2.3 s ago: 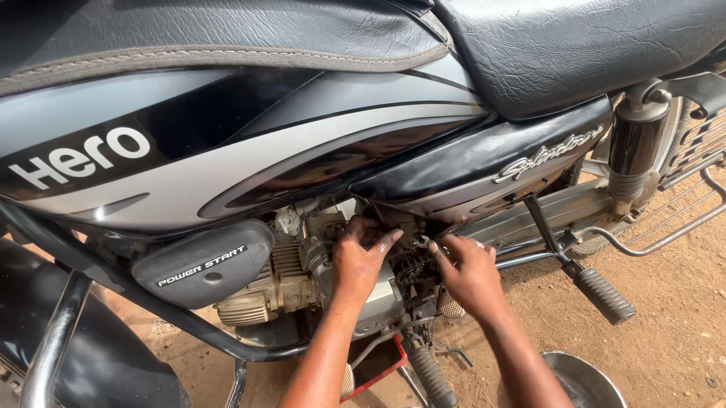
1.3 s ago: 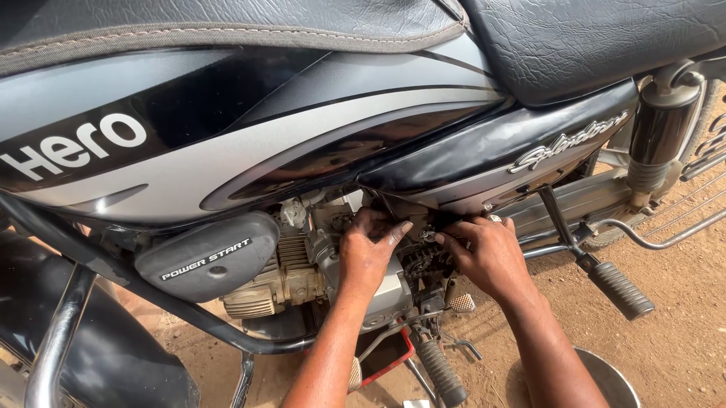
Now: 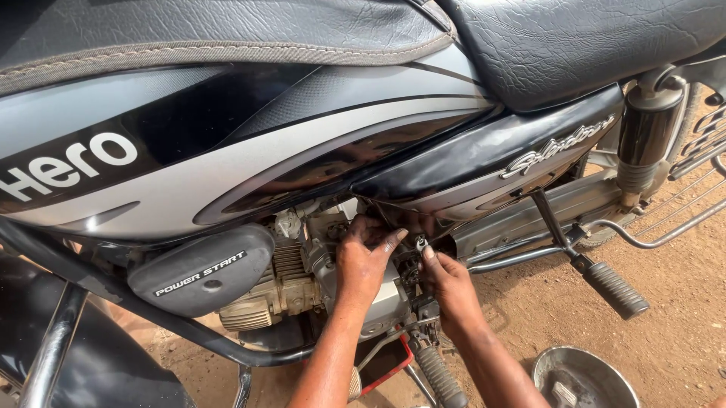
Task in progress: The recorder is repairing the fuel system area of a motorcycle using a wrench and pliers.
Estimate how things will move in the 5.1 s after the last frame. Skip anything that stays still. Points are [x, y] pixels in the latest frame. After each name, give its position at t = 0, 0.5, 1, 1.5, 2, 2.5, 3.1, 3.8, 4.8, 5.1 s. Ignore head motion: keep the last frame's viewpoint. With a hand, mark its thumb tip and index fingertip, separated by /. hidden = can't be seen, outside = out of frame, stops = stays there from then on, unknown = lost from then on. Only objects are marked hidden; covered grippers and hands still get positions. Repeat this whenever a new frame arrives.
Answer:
small steel wrench: [424, 250] [426, 257] [425, 249] [421, 259] [423, 250] [420, 258] [425, 250] [412, 276] [425, 248] [411, 272]

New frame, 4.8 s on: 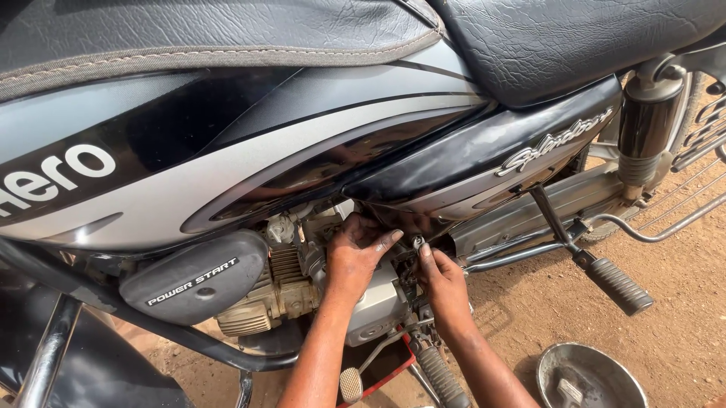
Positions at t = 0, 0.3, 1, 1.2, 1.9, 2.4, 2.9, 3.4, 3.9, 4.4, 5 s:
small steel wrench: [421, 247] [407, 272] [422, 247] [427, 244] [424, 245] [399, 256] [424, 243] [420, 246] [423, 248] [434, 241] [426, 241]
right hand: [425, 248]/[415, 268] [418, 249]/[410, 264] [428, 248]/[431, 265] [432, 246]/[436, 252] [425, 247]/[430, 258] [410, 244]/[399, 271] [430, 243]/[437, 259] [421, 248]/[419, 270] [431, 249]/[423, 271] [427, 243]/[440, 239] [428, 241]/[444, 260]

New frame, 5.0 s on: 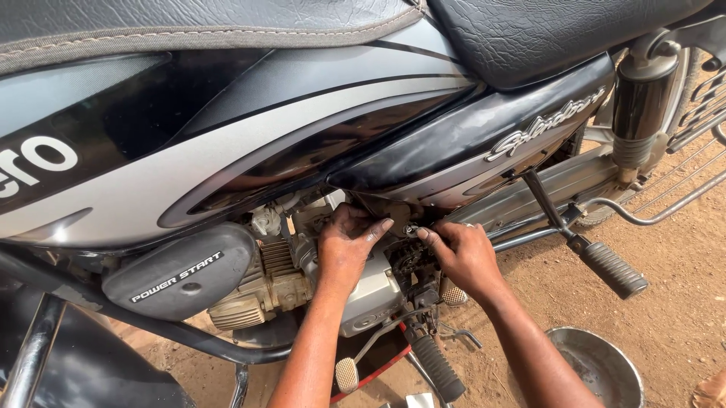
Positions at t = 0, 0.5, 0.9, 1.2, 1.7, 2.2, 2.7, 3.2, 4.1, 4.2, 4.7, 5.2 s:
small steel wrench: [421, 232] [418, 233] [397, 259] [414, 249] [437, 233] [434, 231] [433, 233] [427, 235] [420, 235] [420, 233] [426, 230] [425, 231]
right hand: [423, 232]/[439, 251] [420, 235]/[432, 260] [409, 233]/[401, 256] [421, 247]/[425, 271] [440, 240]/[447, 237] [429, 236]/[437, 226] [422, 239]/[435, 231] [420, 243]/[436, 238] [419, 239]/[430, 239] [416, 235]/[429, 240] [417, 238]/[434, 230] [416, 239]/[433, 229]

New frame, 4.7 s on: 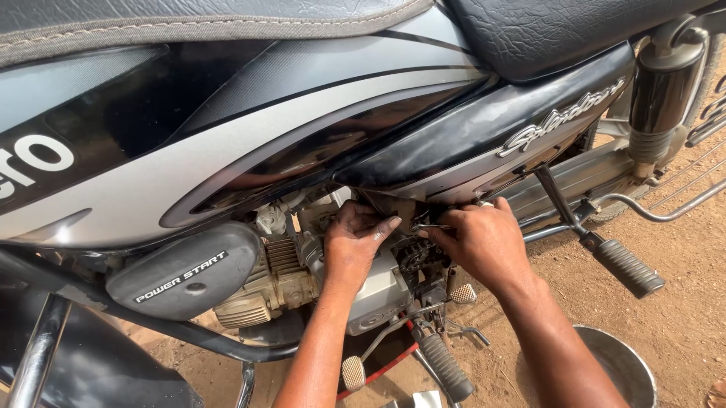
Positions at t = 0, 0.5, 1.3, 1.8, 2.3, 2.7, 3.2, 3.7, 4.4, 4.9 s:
small steel wrench: [433, 227] [433, 228] [424, 232] [421, 233] [427, 236] [436, 227] [435, 227] [421, 234] [420, 242] [425, 234]
right hand: [425, 235]/[442, 227] [423, 236]/[440, 226] [422, 235]/[430, 249] [416, 235]/[425, 264] [436, 239]/[433, 257] [427, 234]/[443, 226] [427, 237]/[443, 230] [427, 234]/[427, 250] [424, 239]/[412, 262] [430, 236]/[435, 249]

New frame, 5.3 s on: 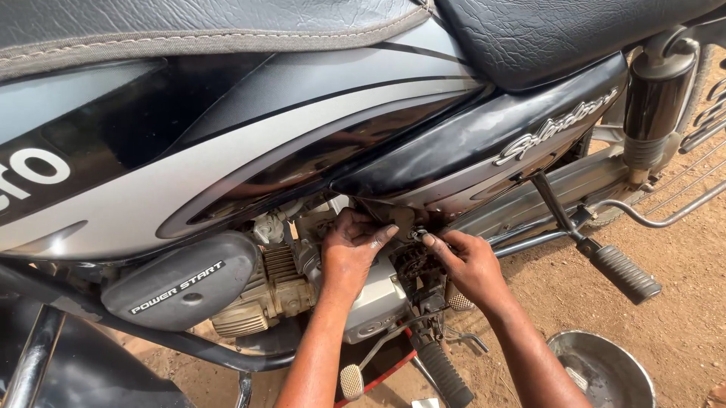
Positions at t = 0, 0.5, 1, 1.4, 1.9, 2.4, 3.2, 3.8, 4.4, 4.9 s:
small steel wrench: [425, 236] [420, 238] [412, 251] [421, 241] [419, 239] [414, 247] [418, 239] stops
right hand: [428, 240]/[432, 253] [420, 243]/[434, 249] [417, 239]/[411, 259] [426, 245]/[431, 269] [421, 240]/[430, 265] [422, 247]/[416, 278] [412, 243]/[424, 277] [424, 238]/[433, 257] [423, 239]/[427, 261] [419, 237]/[426, 267]

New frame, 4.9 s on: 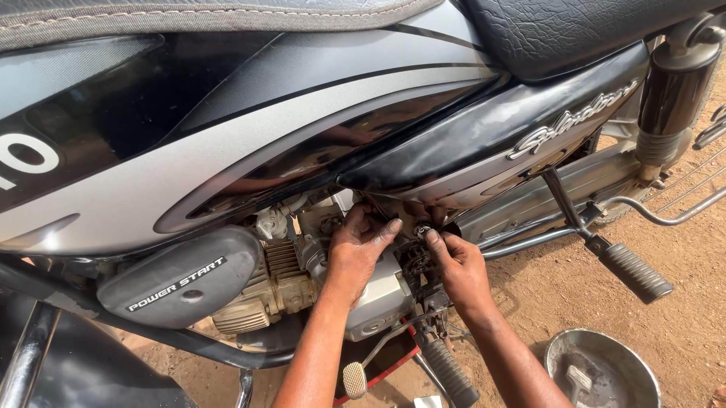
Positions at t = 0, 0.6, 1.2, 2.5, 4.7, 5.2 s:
small steel wrench: [427, 233] [429, 242] [426, 233] [406, 282] hidden hidden
left hand: [398, 224]/[389, 211] [398, 225]/[388, 210] [397, 223]/[388, 214] [395, 212]/[391, 204] [531, 208]/[482, 138] [494, 198]/[494, 127]
right hand: [427, 235]/[433, 266] [436, 243]/[430, 270] [428, 234]/[441, 267] [409, 287]/[416, 307] unknown

